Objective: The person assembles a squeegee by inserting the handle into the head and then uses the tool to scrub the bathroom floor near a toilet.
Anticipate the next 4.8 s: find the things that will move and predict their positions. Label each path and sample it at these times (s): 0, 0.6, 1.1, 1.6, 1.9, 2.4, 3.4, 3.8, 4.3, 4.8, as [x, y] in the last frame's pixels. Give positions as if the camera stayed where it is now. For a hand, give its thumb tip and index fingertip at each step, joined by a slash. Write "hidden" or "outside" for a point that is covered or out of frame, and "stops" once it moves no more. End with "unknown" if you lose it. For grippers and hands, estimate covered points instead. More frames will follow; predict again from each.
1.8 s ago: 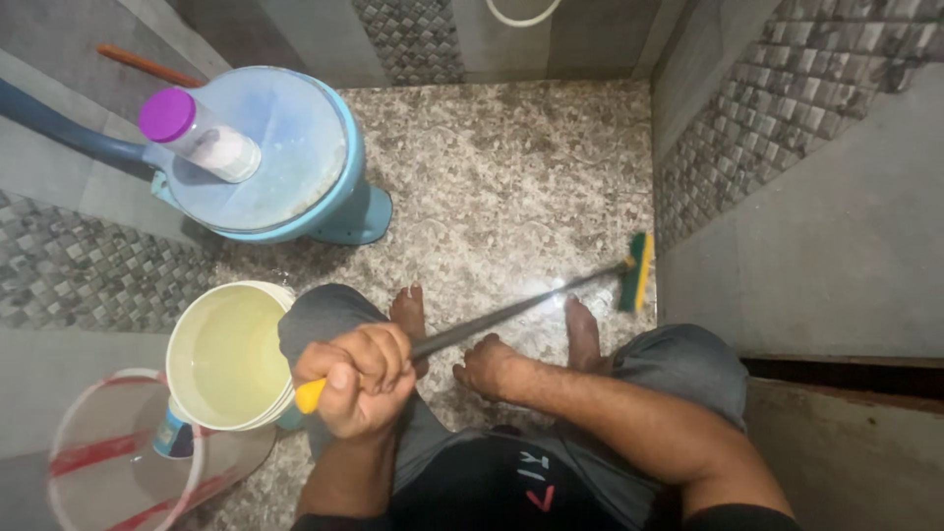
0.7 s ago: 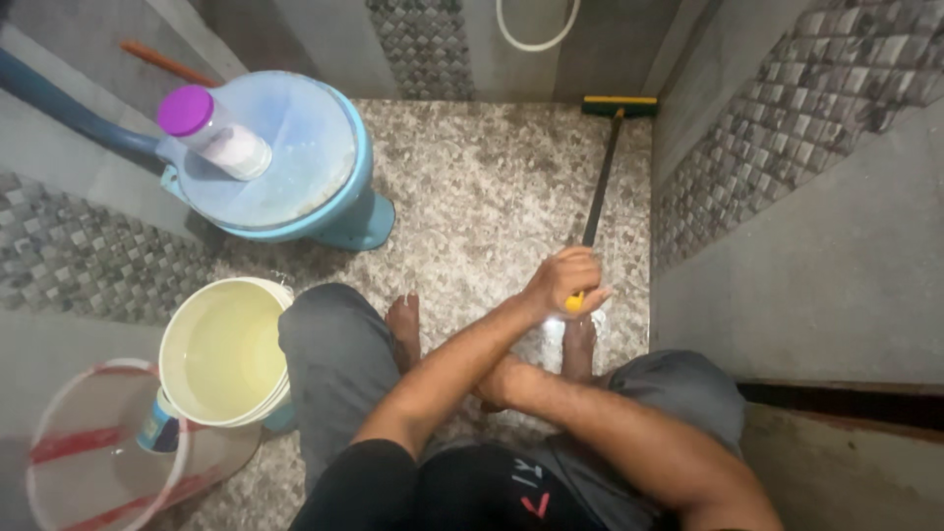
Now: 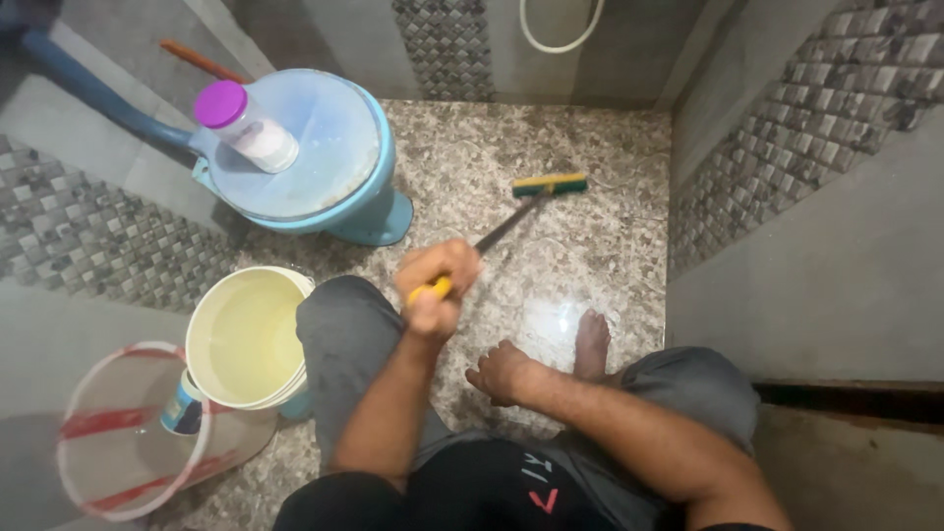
long-handled squeegee brush with green and yellow head: [496, 236] [470, 245] [506, 164] [447, 301] [442, 179] [387, 282] [391, 207] [368, 229] [402, 192] [455, 171]
left hand: [425, 297]/[454, 290] [408, 276]/[443, 279] [504, 210]/[489, 176] [369, 149]/[359, 129] [372, 151]/[365, 136] [368, 146]/[364, 134] [367, 142]/[367, 135] [409, 263]/[447, 231] [424, 262]/[432, 252] [458, 223]/[474, 211]
right hand: [494, 404]/[479, 376] [497, 351]/[483, 306] [491, 242]/[504, 175] [411, 461]/[433, 416] [432, 240]/[444, 250] [421, 364]/[456, 364] [395, 250]/[406, 257] [383, 290]/[383, 266] [432, 269]/[440, 164] [432, 284]/[441, 209]

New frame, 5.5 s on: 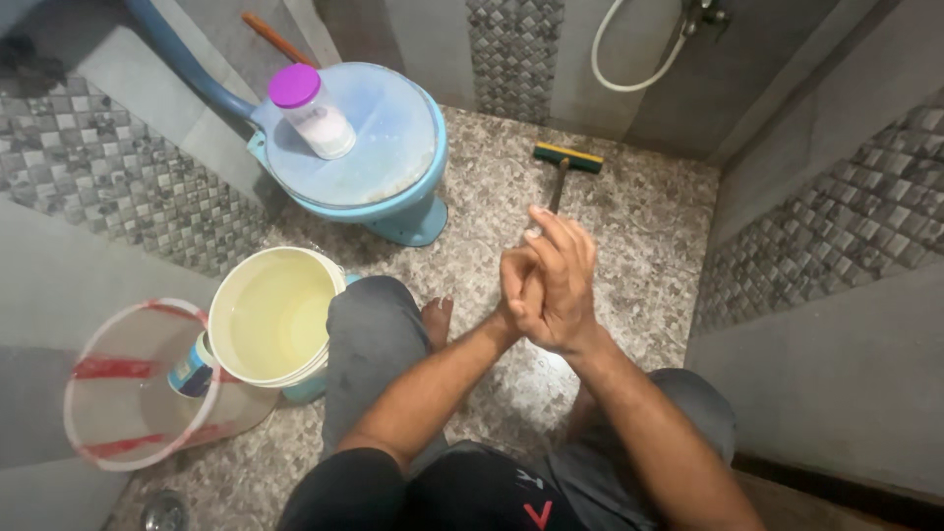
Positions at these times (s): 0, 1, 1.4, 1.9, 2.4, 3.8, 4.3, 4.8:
long-handled squeegee brush with green and yellow head: [555, 202] [588, 210] [610, 205] [635, 209] [659, 235] [544, 291] [637, 239] [548, 334]
left hand: [545, 253]/[559, 265] [578, 277]/[606, 259] [620, 280]/[629, 281] [637, 282]/[636, 293] [667, 286]/[665, 294] [465, 306]/[485, 319] [587, 281]/[588, 296] [428, 292]/[447, 326]
right hand: [509, 298]/[531, 231] [531, 290]/[548, 235] [573, 274]/[593, 224] [617, 264]/[630, 222] [654, 254]/[662, 220] [548, 327]/[553, 267] [591, 305]/[605, 255] [491, 337]/[500, 325]

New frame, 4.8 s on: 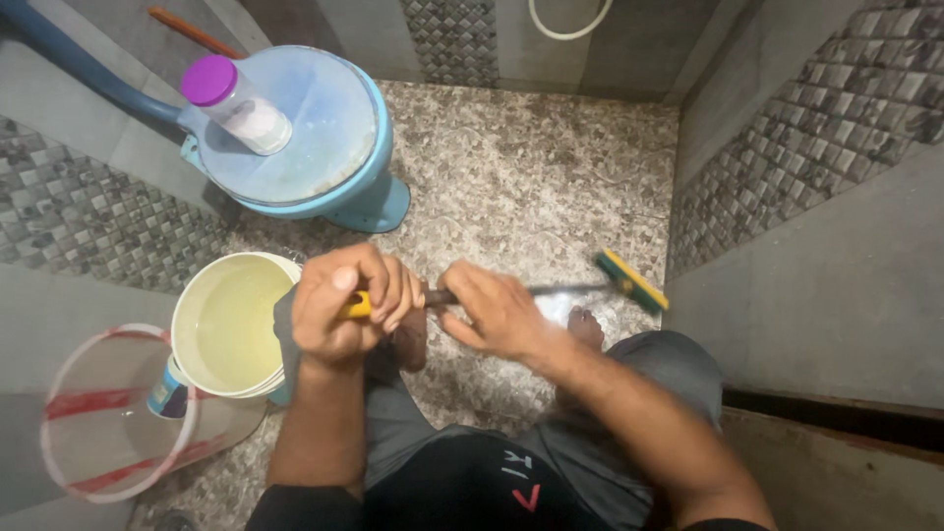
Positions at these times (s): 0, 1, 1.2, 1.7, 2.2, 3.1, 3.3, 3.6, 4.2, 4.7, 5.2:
long-handled squeegee brush with green and yellow head: [494, 295] [557, 242] [527, 248] [492, 207] [521, 183] [563, 184] [551, 228] [556, 263] [589, 193] [561, 305] [582, 237]
left hand: [347, 274]/[378, 305] [424, 259]/[440, 273] [422, 304]/[440, 317] [456, 273]/[467, 282] [485, 225]/[496, 235] [537, 243]/[541, 254] [496, 268]/[500, 289] [491, 304]/[496, 323] [549, 252]/[555, 263] [480, 335]/[479, 353] [500, 274]/[503, 291]
right hand: [445, 308]/[451, 294] [483, 236]/[498, 244] [461, 269]/[476, 274] [470, 265]/[466, 222] [503, 269]/[500, 207] [547, 230]/[545, 221] [501, 262]/[513, 248] [488, 291]/[504, 289] [557, 238]/[560, 223] [485, 319]/[498, 310] [513, 258]/[522, 247]

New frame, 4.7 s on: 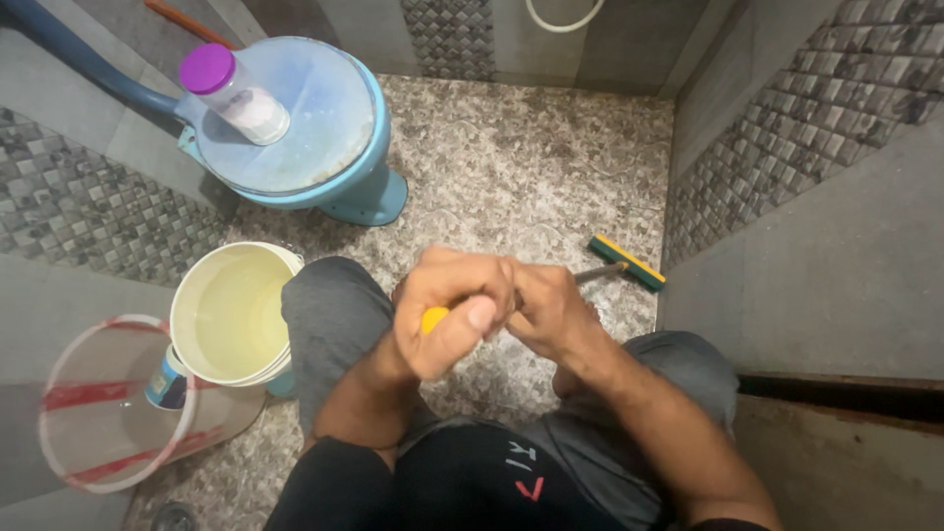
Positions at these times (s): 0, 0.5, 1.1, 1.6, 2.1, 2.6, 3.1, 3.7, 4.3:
long-handled squeegee brush with green and yellow head: [568, 280] [587, 218] [518, 194] [405, 241] [449, 179] [378, 207] [358, 206] [416, 159] [407, 160]
left hand: [491, 302]/[489, 322] [507, 253]/[510, 271] [487, 259]/[489, 272] [416, 326]/[404, 333] [434, 237]/[439, 243] [334, 248]/[348, 249] [326, 234]/[340, 233] [448, 208]/[445, 215] [452, 198]/[447, 209]
right hand: [492, 299]/[505, 290] [519, 242]/[528, 231] [483, 228]/[483, 217] [383, 292]/[393, 286] [464, 256]/[447, 197] [412, 290]/[379, 228] [413, 330]/[373, 286] [468, 255]/[461, 195] [469, 254]/[471, 201]

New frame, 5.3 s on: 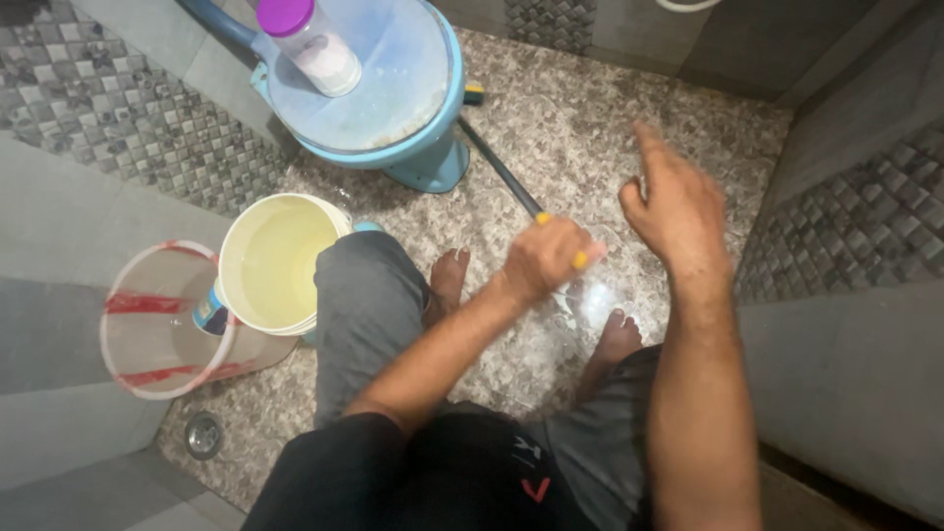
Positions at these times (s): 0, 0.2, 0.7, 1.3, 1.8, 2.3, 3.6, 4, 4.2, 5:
long-handled squeegee brush with green and yellow head: [512, 180] [506, 188] [482, 147] [497, 164] [501, 146] [502, 127] [523, 123] [502, 58] [499, 63] outside
left hand: [607, 247]/[589, 239] [602, 261]/[579, 251] [535, 214]/[537, 194] [569, 215]/[560, 209] [539, 205]/[544, 193] [547, 211]/[548, 200] [579, 201]/[570, 182] [572, 195]/[537, 142] [565, 200]/[552, 156] [559, 186]/[562, 187]
right hand: [627, 184]/[639, 120] [610, 197]/[623, 132] [602, 202]/[610, 140] [586, 209]/[588, 150] [577, 213]/[575, 158] [572, 223]/[566, 165] [565, 168]/[581, 136] [563, 152]/[554, 150] [569, 146]/[562, 148] [586, 79]/[583, 55]

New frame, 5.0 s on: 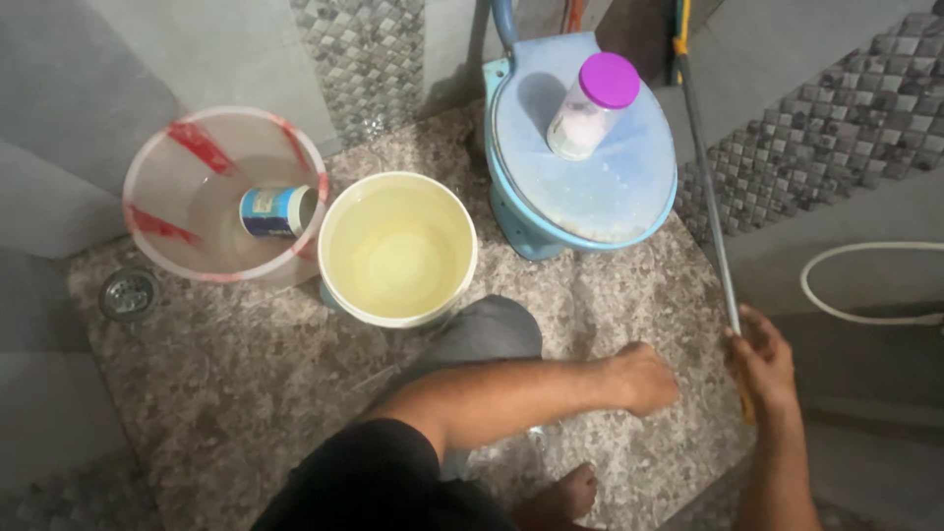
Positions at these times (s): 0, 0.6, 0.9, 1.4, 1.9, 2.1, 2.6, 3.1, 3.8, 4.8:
long-handled squeegee brush with green and yellow head: [711, 214] [727, 208] [704, 182] [712, 191] [710, 189] [672, 179] [755, 245] [782, 264] [744, 191] [701, 155]
left hand: [649, 398]/[648, 398] [647, 406]/[650, 405] [647, 415]/[649, 414] [646, 418]/[649, 417] [642, 427]/[642, 431] [643, 430]/[644, 430] [644, 424]/[645, 423] [723, 381]/[738, 345] [734, 365]/[718, 326] [694, 292]/[686, 272]
right hand: [728, 336]/[736, 314] [754, 337]/[759, 312] [731, 302]/[737, 279] [744, 299]/[751, 277] [750, 289]/[755, 269] [706, 252]/[708, 233] [820, 362]/[821, 338] [778, 417]/[793, 388] [714, 321]/[733, 299] [742, 414]/[765, 399]

